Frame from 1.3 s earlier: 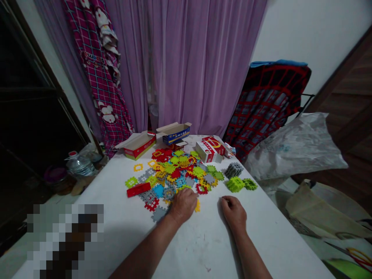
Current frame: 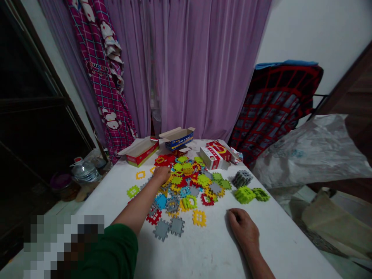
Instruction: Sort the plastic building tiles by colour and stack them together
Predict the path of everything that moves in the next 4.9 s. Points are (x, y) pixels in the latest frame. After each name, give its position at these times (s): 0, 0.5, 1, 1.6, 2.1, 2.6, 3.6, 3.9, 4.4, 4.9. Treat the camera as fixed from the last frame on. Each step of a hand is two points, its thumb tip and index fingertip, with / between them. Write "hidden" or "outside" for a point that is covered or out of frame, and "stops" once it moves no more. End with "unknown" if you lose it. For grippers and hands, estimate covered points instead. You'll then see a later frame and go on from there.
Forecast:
green open-frame tile: hidden hidden hidden (218, 208) (219, 215) (220, 213) (246, 200) (251, 196) (250, 193) (249, 193)
left hand: (169, 174)/(170, 174) (173, 176)/(176, 172) (176, 170)/(177, 171) (215, 204)/(211, 207) (218, 207)/(212, 210) (218, 206)/(215, 207) unknown
right hand: (230, 212)/(228, 213) (230, 212)/(228, 213) (230, 211)/(228, 212) (231, 210)/(226, 205) (227, 223)/(222, 209) (225, 223)/(225, 213) (247, 210)/(251, 206) (252, 200)/(256, 199) (250, 195)/(253, 195) (249, 195)/(252, 195)

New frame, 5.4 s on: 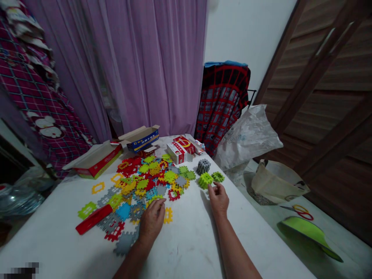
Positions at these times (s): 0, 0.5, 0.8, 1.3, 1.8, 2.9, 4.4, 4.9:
solid green tile: hidden hidden hidden hidden (153, 182) (195, 196) stops
left hand: (162, 205)/(166, 200) (146, 185)/(149, 182) (144, 175)/(140, 169) (141, 168)/(142, 171) (151, 180)/(149, 186) (165, 190)/(166, 187) (185, 208)/(183, 194) (180, 208)/(186, 202)
right hand: (209, 184)/(212, 184) (186, 198)/(186, 198) (186, 198)/(186, 199) (186, 198)/(186, 199) (186, 197)/(186, 198) (196, 201)/(200, 196) (193, 203)/(193, 198) (192, 211)/(195, 199)

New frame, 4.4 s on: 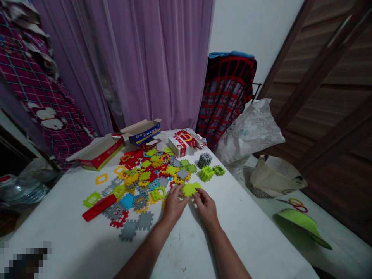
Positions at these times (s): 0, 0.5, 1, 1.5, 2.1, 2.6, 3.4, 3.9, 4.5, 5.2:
solid green tile: (189, 190) (191, 193) (197, 187) (196, 187) (196, 187) (196, 187) (196, 187) (196, 187) hidden hidden
solid green tile: (172, 170) (172, 170) (172, 170) (172, 170) (172, 170) (173, 170) (184, 185) (187, 188) (197, 186) (196, 187)
left hand: (186, 198)/(184, 186) (182, 198)/(187, 193) (172, 195)/(177, 191) (171, 193)/(176, 190) (171, 175)/(165, 168) (174, 173)/(168, 168) (181, 191)/(180, 182) (185, 193)/(184, 187) (171, 190)/(172, 184) (162, 194)/(166, 187)
right hand: (194, 194)/(194, 190) (193, 201)/(196, 190) (199, 191)/(204, 186) (197, 193)/(203, 187) (199, 191)/(202, 187) (199, 191)/(201, 187) (193, 193)/(196, 187) (191, 195)/(194, 190) (199, 192)/(203, 191) (198, 193)/(204, 192)

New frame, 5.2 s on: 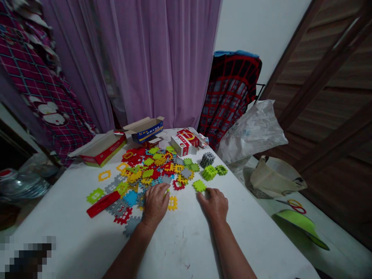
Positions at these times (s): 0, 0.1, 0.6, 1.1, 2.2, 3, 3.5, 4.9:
solid green tile: hidden hidden hidden (176, 188) (180, 189) (200, 184) stops
left hand: (166, 192)/(169, 186) (160, 189)/(164, 183) (147, 176)/(147, 176) (175, 194)/(175, 191) (178, 183)/(175, 187) (173, 182)/(172, 182) (161, 187)/(160, 185) (113, 194)/(117, 190)
right hand: (201, 192)/(206, 191) (201, 192)/(207, 190) (206, 189)/(205, 190) (207, 189)/(205, 190) (189, 199)/(190, 193) (203, 191)/(206, 189) (202, 192)/(206, 190) (209, 192)/(209, 191)

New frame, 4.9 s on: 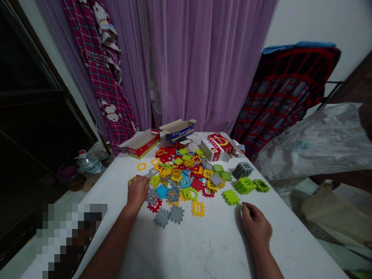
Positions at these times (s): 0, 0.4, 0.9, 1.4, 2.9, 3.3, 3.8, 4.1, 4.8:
green window tile: (155, 181) (156, 182) (174, 184) (195, 188) (209, 195) (209, 197) (213, 196) (250, 186) (254, 184)
left hand: (148, 182)/(152, 180) (154, 185)/(153, 183) (156, 178)/(158, 176) (191, 190)/(191, 187) (210, 201)/(205, 203) (211, 202)/(206, 205) (212, 201)/(209, 204) (210, 203)/(209, 207) (211, 205)/(209, 208)
right hand: (244, 206)/(242, 205) (243, 206)/(242, 205) (244, 206)/(242, 205) (241, 206)/(239, 204) (214, 206)/(216, 201) (211, 207)/(215, 201) (217, 206)/(220, 202) (249, 192)/(254, 193) (249, 187)/(254, 187)

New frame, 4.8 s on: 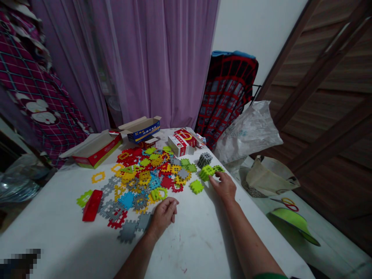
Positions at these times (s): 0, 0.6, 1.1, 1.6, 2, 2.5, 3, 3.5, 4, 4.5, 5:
long red plastic piece: (92, 205) (92, 205) (92, 205) (89, 208) (80, 212) stops
yellow window tile: (168, 208) (168, 208) (168, 208) (168, 208) (168, 208) (163, 196) (161, 197) (154, 199) (153, 204) (151, 213) (196, 190)
solid grey tile: (128, 231) (128, 231) (128, 231) (128, 231) (131, 220) (135, 209) hidden hidden hidden hidden hidden
solid grey tile: (144, 222) (144, 222) (144, 222) (144, 222) (147, 227) (141, 199) hidden hidden hidden hidden hidden
left hand: (179, 201)/(178, 205) (177, 200)/(177, 204) (149, 198)/(149, 197) (124, 204)/(125, 197) (143, 222)/(141, 202) (139, 198)/(135, 187) (148, 202)/(150, 197) (150, 205)/(150, 197) (148, 204)/(150, 199) (149, 204)/(154, 202) (150, 204)/(154, 199)
right hand: (210, 175)/(214, 174) (196, 193)/(194, 194) (185, 199)/(185, 200) (179, 199)/(178, 200) (178, 201)/(176, 200) (165, 202)/(167, 193) (166, 202)/(167, 198) (159, 207)/(160, 198) (162, 204)/(160, 196) (160, 217)/(156, 208) (198, 198)/(201, 194)

